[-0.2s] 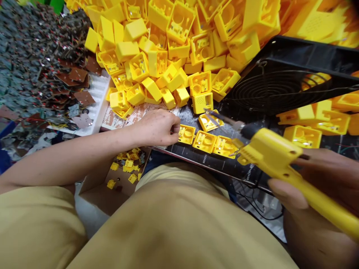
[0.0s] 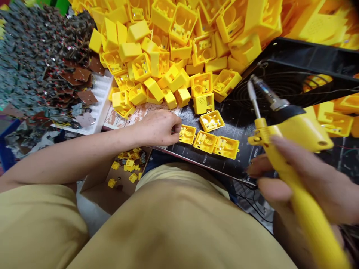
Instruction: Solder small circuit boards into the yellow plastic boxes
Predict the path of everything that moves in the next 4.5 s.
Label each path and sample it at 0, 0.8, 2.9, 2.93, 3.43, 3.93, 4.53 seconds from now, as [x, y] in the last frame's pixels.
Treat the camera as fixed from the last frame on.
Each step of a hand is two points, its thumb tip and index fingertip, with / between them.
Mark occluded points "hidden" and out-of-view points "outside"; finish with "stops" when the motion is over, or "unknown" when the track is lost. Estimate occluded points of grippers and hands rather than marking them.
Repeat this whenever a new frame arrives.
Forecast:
yellow soldering gun: [286, 146] [241, 141] [225, 133] [226, 134] [212, 124] [196, 129] [197, 121]
yellow plastic box: [187, 134] [124, 161] hidden hidden hidden hidden hidden
yellow plastic box: [205, 141] [207, 143] [188, 139] [188, 139] [189, 139] [186, 142] [184, 136]
yellow plastic box: [226, 147] [225, 150] [209, 145] [209, 145] hidden hidden hidden
yellow plastic box: hidden [125, 108] [170, 135] stops
left hand: [173, 134]/[173, 135] [132, 117]/[125, 96] [99, 102]/[100, 102] [94, 100]/[94, 102] [71, 88]/[80, 85] [88, 95]/[93, 94] [21, 64]/[25, 54]
right hand: [245, 162]/[247, 142] [217, 153]/[216, 147] [201, 142]/[203, 136] [201, 142]/[203, 136] [191, 140]/[186, 133] [175, 144]/[172, 138] [179, 139]/[174, 134]

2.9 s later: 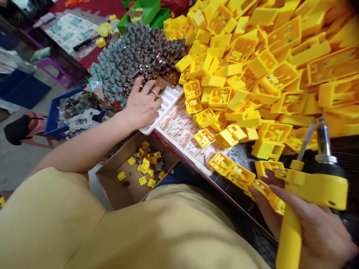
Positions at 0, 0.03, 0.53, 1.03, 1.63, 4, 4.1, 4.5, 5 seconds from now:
yellow soldering gun: [303, 194] [303, 195] [289, 177] [265, 173] [277, 169] hidden [300, 227] [271, 211] [287, 218]
yellow plastic box: [241, 176] [241, 176] [241, 176] [239, 178] [241, 173] [283, 196] stops
yellow plastic box: [268, 194] [267, 195] hidden hidden hidden [316, 214] stops
yellow plastic box: [204, 137] [204, 137] [204, 137] [204, 137] [204, 137] [223, 166] stops
left hand: [166, 107]/[165, 106] [162, 103]/[160, 104] [163, 92]/[166, 91] [164, 99]/[163, 98] [149, 67]/[155, 61] [216, 154]/[212, 153] [216, 154]/[211, 153] [219, 154]/[212, 152] [220, 155]/[212, 152]
right hand: [257, 187]/[265, 183] [257, 187]/[265, 183] [245, 179]/[248, 171] [223, 175]/[230, 169] [234, 173]/[241, 169] unknown

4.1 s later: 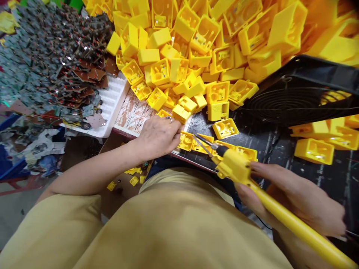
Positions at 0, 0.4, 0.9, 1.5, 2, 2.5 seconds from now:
yellow soldering gun: [240, 170] [221, 166] [233, 166] [223, 165] [269, 156] [295, 147]
right hand: [237, 180]/[244, 161] [216, 177]/[225, 179] [238, 180]/[238, 179] [223, 179]/[230, 178] [256, 167]/[285, 145] [281, 158]/[296, 129]

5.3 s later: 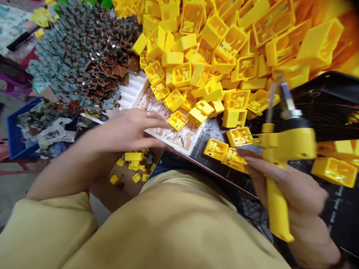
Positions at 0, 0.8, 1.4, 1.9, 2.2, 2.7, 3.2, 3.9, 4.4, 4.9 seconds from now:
yellow soldering gun: [283, 149] [235, 138] [256, 138] [254, 139] [271, 128] [273, 133] [250, 131] [228, 129] [269, 142] [294, 173]
yellow plastic box: [236, 159] [234, 158] [232, 157] [227, 160] [235, 160] [235, 160] [235, 160] [233, 158] [233, 156] [243, 158]
yellow plastic box: [178, 120] [183, 136] [193, 142] [193, 142] [193, 142] [193, 142] [193, 142] [193, 142] [200, 142] [202, 143]
small green circuit board: hidden hidden hidden hidden [210, 141] [209, 143] [189, 143] [166, 142] [183, 136] hidden
left hand: [164, 141]/[171, 128] [187, 148]/[190, 135] [118, 116]/[115, 114] [175, 113]/[172, 98] [198, 136]/[204, 137] [201, 136]/[190, 136] [191, 130]/[191, 123] [184, 135]/[185, 133] [189, 138]/[190, 139] [191, 135]/[191, 135]
right hand: [237, 166]/[238, 158] [214, 158]/[212, 149] [219, 152]/[224, 145] [211, 156]/[208, 149] [222, 151]/[235, 146] [219, 154]/[233, 151] unknown

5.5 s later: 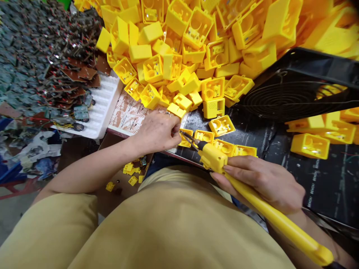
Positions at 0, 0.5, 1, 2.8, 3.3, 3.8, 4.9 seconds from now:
yellow soldering gun: [219, 161] [234, 159] [235, 151] [238, 161] [247, 146] [256, 130] [225, 129]
yellow plastic box: [224, 148] [224, 148] [224, 148] [224, 148] [224, 148] [218, 154] [210, 151]
left hand: [174, 132]/[173, 132] [174, 133]/[173, 132] [172, 130]/[173, 132] [174, 138]/[170, 140] [175, 144]/[174, 136] [160, 114]/[168, 109] [121, 104]/[115, 104]
right hand: [214, 170]/[225, 172] [235, 170]/[239, 174] [235, 160]/[249, 142] [241, 176]/[248, 170] unknown

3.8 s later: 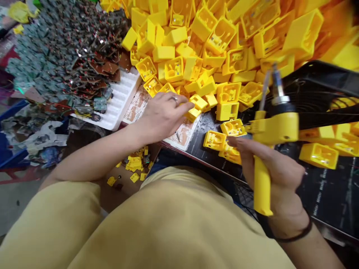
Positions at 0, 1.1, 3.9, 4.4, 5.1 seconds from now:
yellow soldering gun: [271, 133] [239, 130] [241, 168] [233, 165] [256, 161]
yellow plastic box: [231, 153] [223, 150] [240, 149] [240, 149] hidden
left hand: [177, 111]/[184, 108] [139, 98]/[132, 98] [189, 133]/[184, 136] [189, 133]/[183, 135] [190, 130]/[189, 131]
right hand: [235, 151]/[235, 144] [208, 149]/[210, 135] [241, 181]/[247, 180] [233, 175]/[243, 176] [257, 173]/[266, 164]

